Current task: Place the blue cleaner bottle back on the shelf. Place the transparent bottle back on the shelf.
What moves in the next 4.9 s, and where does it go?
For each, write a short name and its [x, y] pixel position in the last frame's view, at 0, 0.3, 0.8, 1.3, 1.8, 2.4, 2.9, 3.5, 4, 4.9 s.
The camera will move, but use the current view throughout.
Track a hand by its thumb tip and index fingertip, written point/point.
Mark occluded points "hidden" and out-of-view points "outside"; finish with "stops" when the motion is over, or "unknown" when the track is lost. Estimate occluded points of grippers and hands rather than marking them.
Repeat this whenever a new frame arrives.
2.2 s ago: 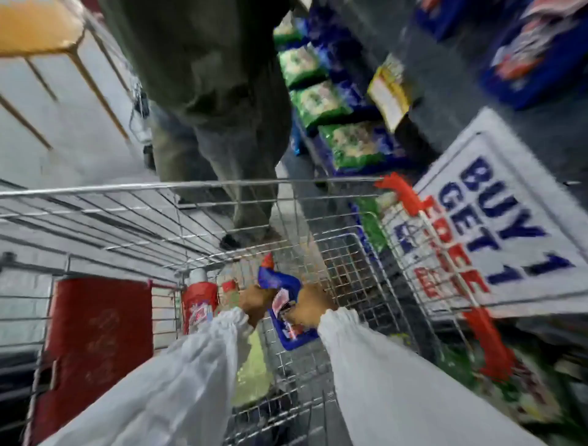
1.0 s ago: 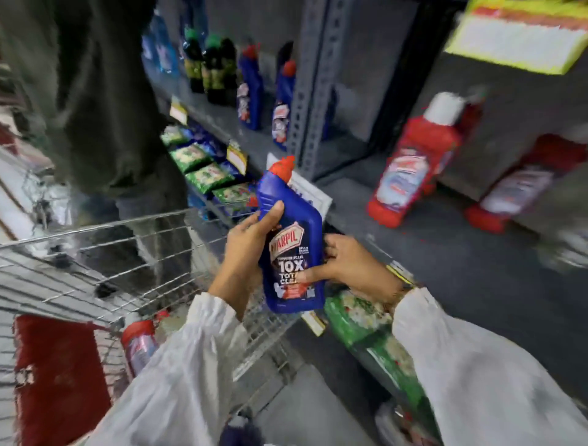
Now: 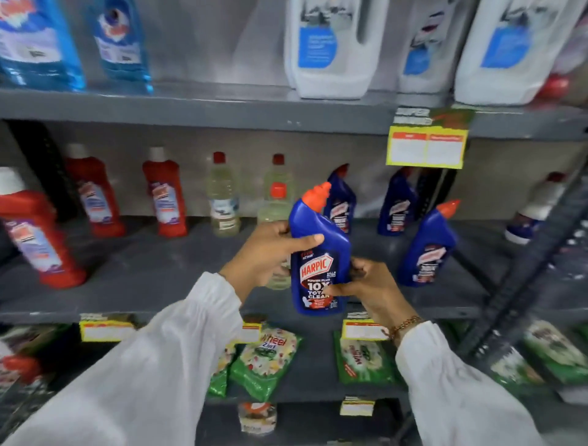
blue Harpic toilet cleaner bottle: [319, 256] [361, 237] [363, 240] [333, 244] stops
transparent bleach bottle with red cap: outside outside outside outside outside outside outside outside [142, 304] [223, 266]
left hand: [321, 240]/[316, 232] [368, 231]/[360, 221] [366, 237]/[356, 227] [101, 326]/[100, 317] outside outside outside outside [130, 272]/[131, 250] [229, 256]/[218, 220]
right hand: [324, 295]/[327, 269] [353, 264]/[359, 247] [367, 267]/[369, 249] [164, 327]/[165, 306] outside outside outside outside [142, 343]/[140, 306] [224, 301]/[228, 266]

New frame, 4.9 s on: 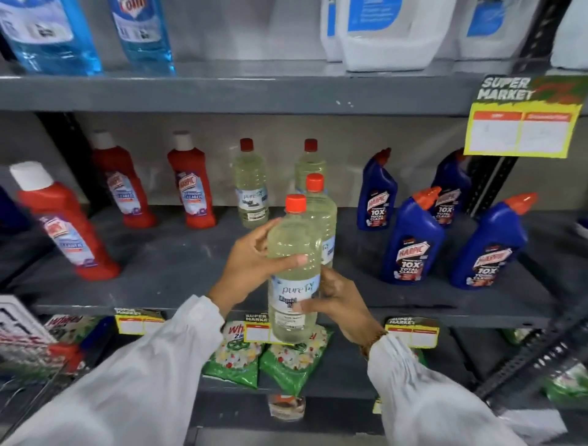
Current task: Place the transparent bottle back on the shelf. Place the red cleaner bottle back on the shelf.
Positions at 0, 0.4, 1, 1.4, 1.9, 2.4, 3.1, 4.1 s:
transparent bleach bottle with red cap: [294, 271] [259, 247] [265, 240] stops
left hand: [303, 263]/[291, 220] [263, 249]/[256, 212] [237, 252]/[227, 226] outside outside outside outside outside
right hand: [294, 311]/[297, 270] [252, 281]/[265, 247] [257, 281]/[280, 263] outside outside outside outside [10, 362]/[32, 317]

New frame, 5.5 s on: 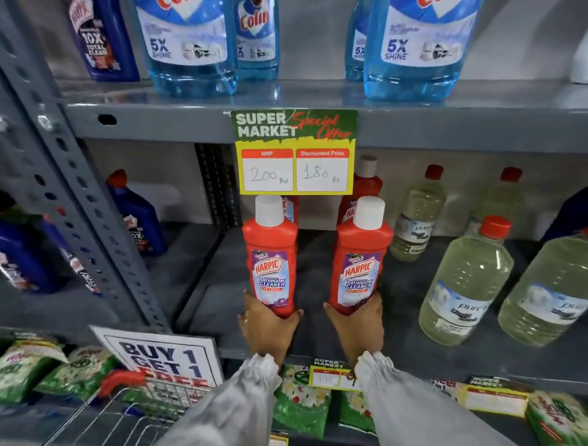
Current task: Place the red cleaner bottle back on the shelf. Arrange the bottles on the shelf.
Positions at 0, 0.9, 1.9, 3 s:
transparent bleach bottle with red cap: [466, 283] [466, 283] [451, 273] [466, 277]
transparent bleach bottle with red cap: [548, 290] [548, 290] [540, 275] [522, 279]
left hand: [304, 310]/[253, 294] [345, 342]/[327, 332] [478, 326]/[425, 297] outside
right hand: [324, 305]/[369, 290] [397, 322]/[404, 320] [520, 326]/[552, 300] outside

